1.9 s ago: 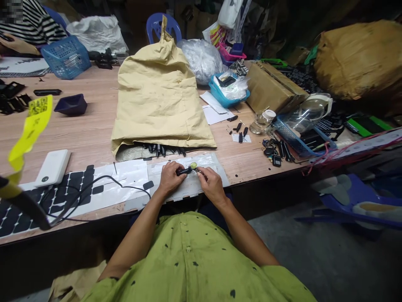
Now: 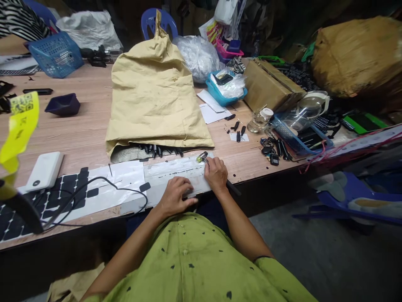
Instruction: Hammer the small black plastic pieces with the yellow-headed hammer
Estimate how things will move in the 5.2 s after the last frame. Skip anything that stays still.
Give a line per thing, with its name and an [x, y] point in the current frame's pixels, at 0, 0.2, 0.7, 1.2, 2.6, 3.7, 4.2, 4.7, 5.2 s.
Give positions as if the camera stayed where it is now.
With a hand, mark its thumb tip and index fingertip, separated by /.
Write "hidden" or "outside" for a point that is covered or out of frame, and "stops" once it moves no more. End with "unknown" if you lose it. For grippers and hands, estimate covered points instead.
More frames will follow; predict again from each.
yellow-headed hammer: [207, 162] [207, 161] [206, 161] [209, 164] [210, 158] [209, 158] [209, 158] [209, 160] [196, 173]
small black plastic piece: hidden hidden [179, 160] [182, 172] [183, 171] hidden hidden hidden hidden
small black plastic piece: hidden hidden hidden hidden hidden [155, 148] [179, 170] [183, 173] [182, 173]
left hand: [196, 197]/[193, 191] [182, 157]/[179, 159] [178, 164]/[176, 164] [181, 174]/[181, 172] [182, 173]/[183, 173] [159, 147]/[156, 147] [178, 174]/[177, 172] [181, 176]/[182, 173] [182, 175]/[182, 172]
right hand: [208, 163]/[205, 159] [207, 163]/[205, 159] [207, 163]/[204, 160] [212, 168]/[209, 166] [213, 161]/[211, 158] [212, 161]/[209, 158] [211, 161]/[209, 158] [211, 163]/[206, 160] [200, 175]/[193, 172]

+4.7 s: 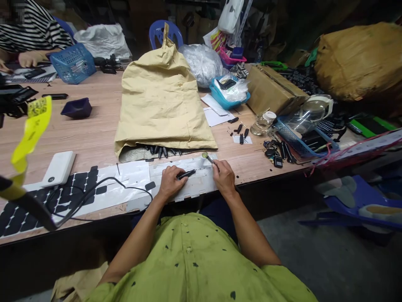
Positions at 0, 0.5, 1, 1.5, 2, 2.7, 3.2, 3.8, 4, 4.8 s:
yellow-headed hammer: [212, 162] [199, 174] [198, 172] [212, 159] [211, 159] [212, 160] [212, 160] [211, 160] [207, 166] [195, 175]
small black plastic piece: hidden hidden hidden hidden hidden [163, 151] [164, 159] [186, 173] stops
left hand: [184, 177]/[185, 174] [185, 177]/[185, 173] [186, 178]/[185, 175] [181, 169]/[182, 178] [196, 204]/[195, 203] [166, 152]/[163, 153] [165, 163]/[162, 164] [182, 175]/[184, 172] stops
right hand: [214, 165]/[209, 161] [203, 176]/[196, 173] [202, 174]/[196, 170] [215, 163]/[212, 159] [214, 163]/[212, 159] [214, 163]/[212, 159] [214, 163]/[212, 159] [214, 163]/[211, 158] [210, 168]/[204, 162] [198, 178]/[191, 173]

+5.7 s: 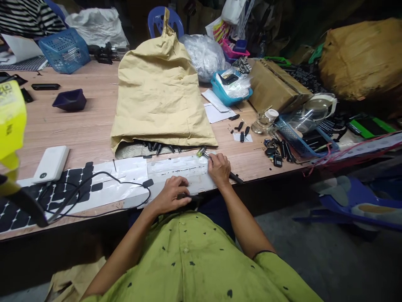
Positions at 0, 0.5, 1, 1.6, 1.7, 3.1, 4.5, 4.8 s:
small black plastic piece: hidden hidden [156, 157] [181, 171] [181, 171] [184, 168] hidden hidden
left hand: [189, 198]/[188, 197] [172, 160]/[170, 160] [159, 158]/[156, 157] [181, 173]/[181, 170] [181, 173]/[182, 170] [182, 168]/[184, 171] [169, 147]/[169, 151] [168, 156]/[166, 156]

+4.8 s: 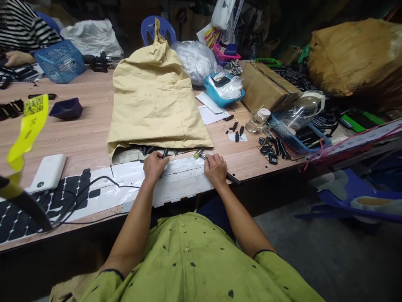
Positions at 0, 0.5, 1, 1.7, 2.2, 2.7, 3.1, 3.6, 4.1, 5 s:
yellow-headed hammer: [205, 159] [206, 159] [199, 175] [199, 167] [209, 158] [209, 157] [208, 157] [207, 157] [207, 157] [194, 170]
small black plastic piece: [165, 154] [181, 174] [182, 174] [181, 174] [181, 172] [184, 200] hidden hidden hidden hidden
small black plastic piece: hidden hidden hidden hidden hidden hidden hidden [172, 149] [177, 170] [179, 171]
left hand: [166, 159]/[164, 159] [181, 176]/[181, 173] [182, 176]/[183, 174] [183, 176]/[183, 174] [177, 169]/[176, 180] [191, 201]/[190, 198] [189, 187]/[188, 184] [172, 149]/[171, 150] [176, 173]/[177, 170] [179, 173]/[181, 170]
right hand: [207, 161]/[204, 156] [207, 160]/[204, 157] [200, 177]/[193, 171] [202, 169]/[196, 164] [211, 160]/[208, 156] [210, 160]/[207, 155] [209, 160]/[206, 155] [209, 159]/[206, 156] [209, 159]/[206, 155] [195, 172]/[188, 166]

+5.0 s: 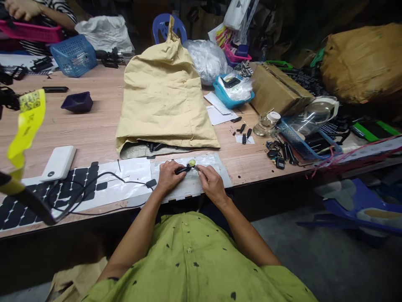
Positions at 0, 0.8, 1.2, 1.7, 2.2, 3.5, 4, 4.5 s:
yellow-headed hammer: [199, 169] [208, 157] [207, 157] [206, 158] [206, 157] [200, 164] [192, 169] [208, 158]
small black plastic piece: hidden hidden hidden hidden [155, 146] [183, 165] [180, 165] [185, 161]
left hand: [183, 172]/[184, 168] [179, 165]/[181, 171] [179, 167]/[179, 175] [197, 209]/[197, 203] [159, 147]/[157, 146] [183, 167]/[183, 165] [184, 167]/[183, 165] [180, 161]/[181, 167]
right hand: [199, 172]/[192, 165] [210, 160]/[206, 156] [209, 160]/[206, 156] [207, 160]/[204, 155] [207, 160]/[204, 156] [200, 166]/[194, 160] [193, 170]/[186, 164] [210, 160]/[205, 155]

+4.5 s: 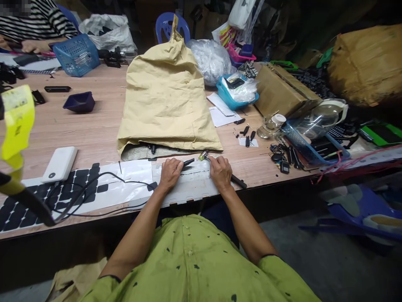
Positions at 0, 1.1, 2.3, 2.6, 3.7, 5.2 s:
yellow-headed hammer: [210, 159] [206, 158] [211, 159] [214, 158] [213, 158] [200, 172]
bunch of black plastic pieces: hidden hidden [170, 143] [170, 145] [165, 150] [167, 150]
left hand: [181, 162]/[183, 168] [195, 214]/[196, 208] [200, 141]/[199, 140] [203, 146]/[203, 145] [199, 148]/[198, 148] [187, 168]/[187, 166]
right hand: [212, 161]/[207, 157] [208, 161]/[205, 156] [213, 161]/[209, 157] [216, 161]/[212, 157] [216, 161]/[212, 158] [205, 177]/[197, 168]

